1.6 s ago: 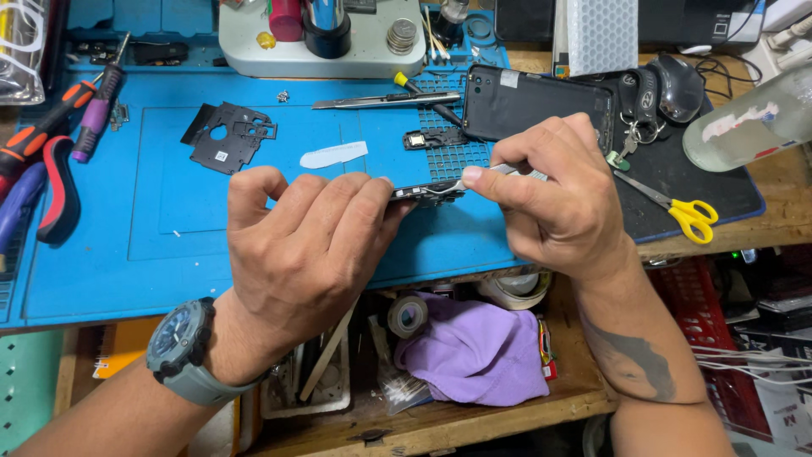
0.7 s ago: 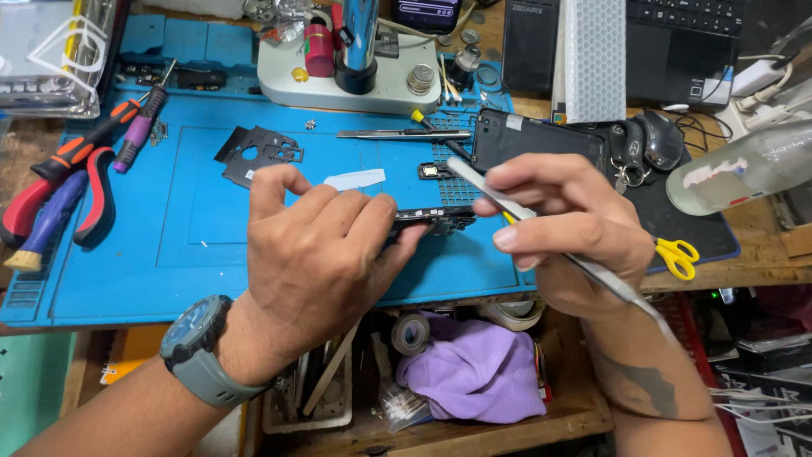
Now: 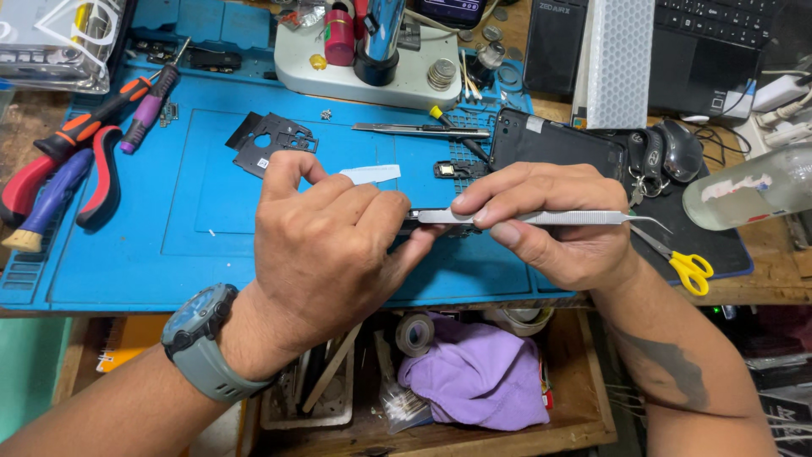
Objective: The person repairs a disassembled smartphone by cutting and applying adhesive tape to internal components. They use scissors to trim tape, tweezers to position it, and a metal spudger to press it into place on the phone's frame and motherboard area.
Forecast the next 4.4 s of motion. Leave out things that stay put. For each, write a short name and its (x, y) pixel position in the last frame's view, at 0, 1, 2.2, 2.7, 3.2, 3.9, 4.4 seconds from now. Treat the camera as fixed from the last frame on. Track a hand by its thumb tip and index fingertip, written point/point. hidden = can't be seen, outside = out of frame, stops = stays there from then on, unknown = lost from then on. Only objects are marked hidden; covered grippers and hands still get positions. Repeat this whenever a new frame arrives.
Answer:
curved metal tweezers: (543, 218) (536, 215) (534, 213) (535, 208) (538, 207) (562, 201) (562, 204)
right hand: (496, 226)/(482, 218) (497, 220)/(482, 215) (496, 220)/(483, 217) (498, 214)/(482, 211) (499, 212)/(482, 212) (522, 209)/(509, 213) (523, 212)/(510, 214)

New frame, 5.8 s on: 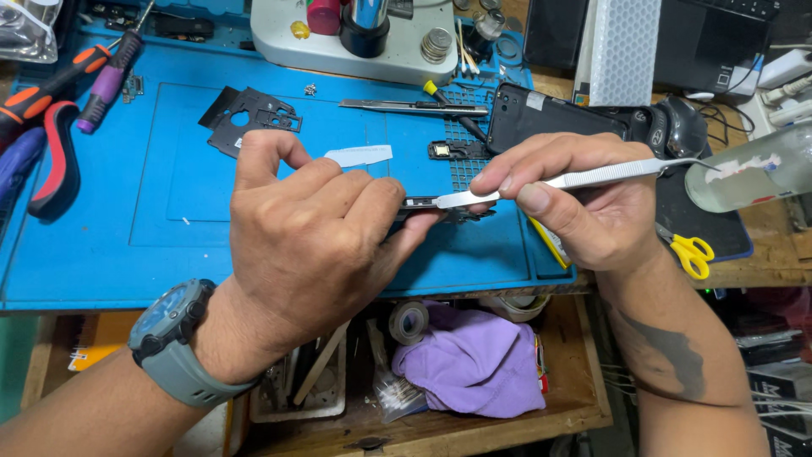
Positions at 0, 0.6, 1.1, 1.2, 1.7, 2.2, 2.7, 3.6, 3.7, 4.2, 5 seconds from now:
curved metal tweezers: (568, 180) (584, 181) (589, 176) (587, 177) (699, 124) (553, 183) (560, 186) (558, 195) (562, 244) (552, 181) (533, 210)
right hand: (527, 193)/(511, 195) (537, 191)/(524, 196) (542, 188)/(530, 195) (540, 188)/(528, 195) (666, 154)/(610, 145) (526, 183)/(529, 156) (513, 188)/(530, 178) (533, 197)/(557, 177) (519, 255)/(547, 197) (508, 184)/(531, 177) (487, 220)/(512, 202)

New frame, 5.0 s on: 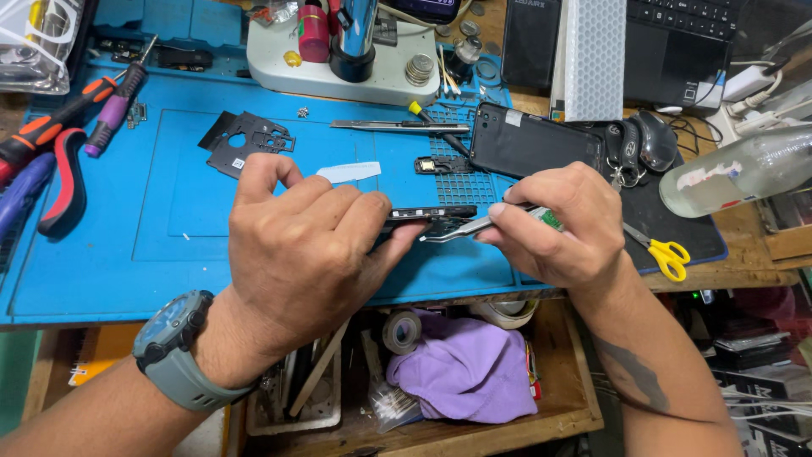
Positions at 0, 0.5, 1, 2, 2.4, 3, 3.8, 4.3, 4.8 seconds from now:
curved metal tweezers: (510, 217) (511, 218) (519, 201) (515, 198) (511, 199) (512, 197) (511, 197) (510, 198) (506, 205)
right hand: (469, 228)/(490, 210) (469, 227)/(491, 212) (481, 207)/(500, 198) (477, 205)/(494, 195) (474, 206)/(490, 196) (476, 202)/(487, 192) (476, 201)/(488, 194) (479, 201)/(485, 195) (474, 211)/(483, 204)

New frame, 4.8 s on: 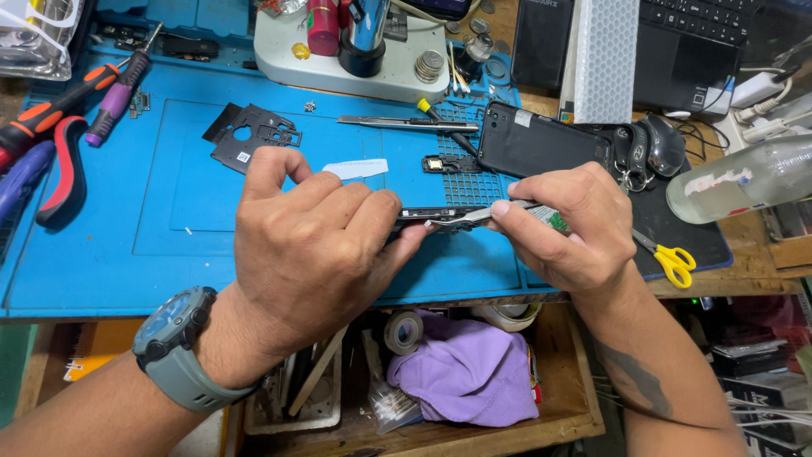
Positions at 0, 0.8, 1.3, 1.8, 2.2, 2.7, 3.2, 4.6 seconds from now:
black smartphone frame: (415, 215) (418, 211) (425, 202) (430, 199) (435, 203) (435, 203) (438, 203) (435, 227)
curved metal tweezers: (518, 207) (519, 201) (539, 195) (544, 200) (538, 205) (531, 206) (532, 206) (520, 213)
left hand: (423, 228)/(375, 232) (427, 227)/(384, 223) (429, 217)/(392, 213) (435, 216)/(399, 207) (433, 220)/(417, 207) (434, 221)/(417, 210) (429, 225)/(425, 206) (425, 242)/(408, 214)
right hand: (484, 212)/(495, 205) (489, 204)/(498, 197) (501, 197)/(519, 192) (497, 207)/(518, 192) (497, 218)/(514, 199) (489, 221)/(507, 206) (489, 221)/(507, 206) (503, 224)/(484, 217)

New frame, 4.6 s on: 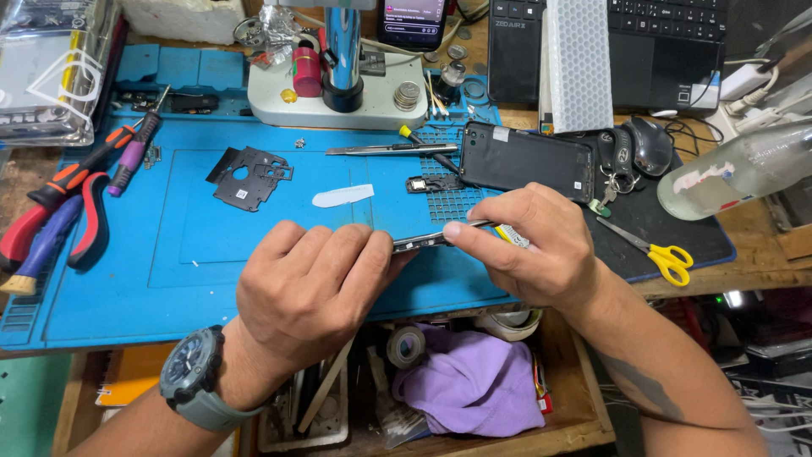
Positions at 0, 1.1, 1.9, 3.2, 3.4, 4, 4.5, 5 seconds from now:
curved metal tweezers: (485, 225) (474, 227) (471, 226) (470, 272) (475, 280) (485, 286) (470, 288) (468, 293)
left hand: (399, 257)/(379, 234) (395, 251)/(373, 236) (395, 250)/(373, 235) (375, 248)/(365, 241) (377, 249)/(364, 244) (370, 256)/(357, 263) stops
right hand: (473, 236)/(449, 230) (470, 240)/(441, 235) (468, 240)/(442, 233) (428, 263)/(413, 248) (429, 254)/(418, 250) (418, 252)/(419, 250) (422, 250)/(412, 245) (426, 250)/(413, 247)

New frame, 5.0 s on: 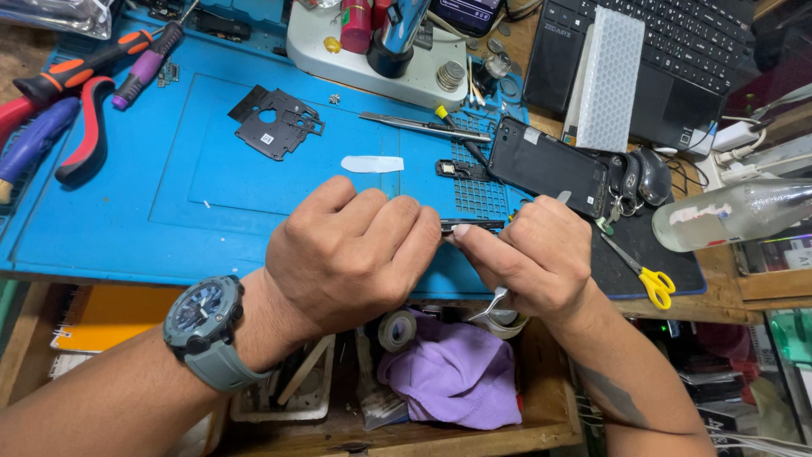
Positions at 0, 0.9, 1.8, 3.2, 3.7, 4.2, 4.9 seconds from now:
curved metal tweezers: (507, 284) (506, 290) (506, 290) (557, 227) (553, 226) stops
left hand: (418, 231)/(407, 228) (418, 235)/(405, 234) (418, 233)/(401, 243) (449, 233)/(423, 220) (449, 233)/(419, 226) (449, 232)/(418, 224) (450, 232)/(414, 231)
right hand: (465, 234)/(461, 229) (464, 242)/(462, 231) (466, 237)/(465, 228) (492, 239)/(530, 223) unknown

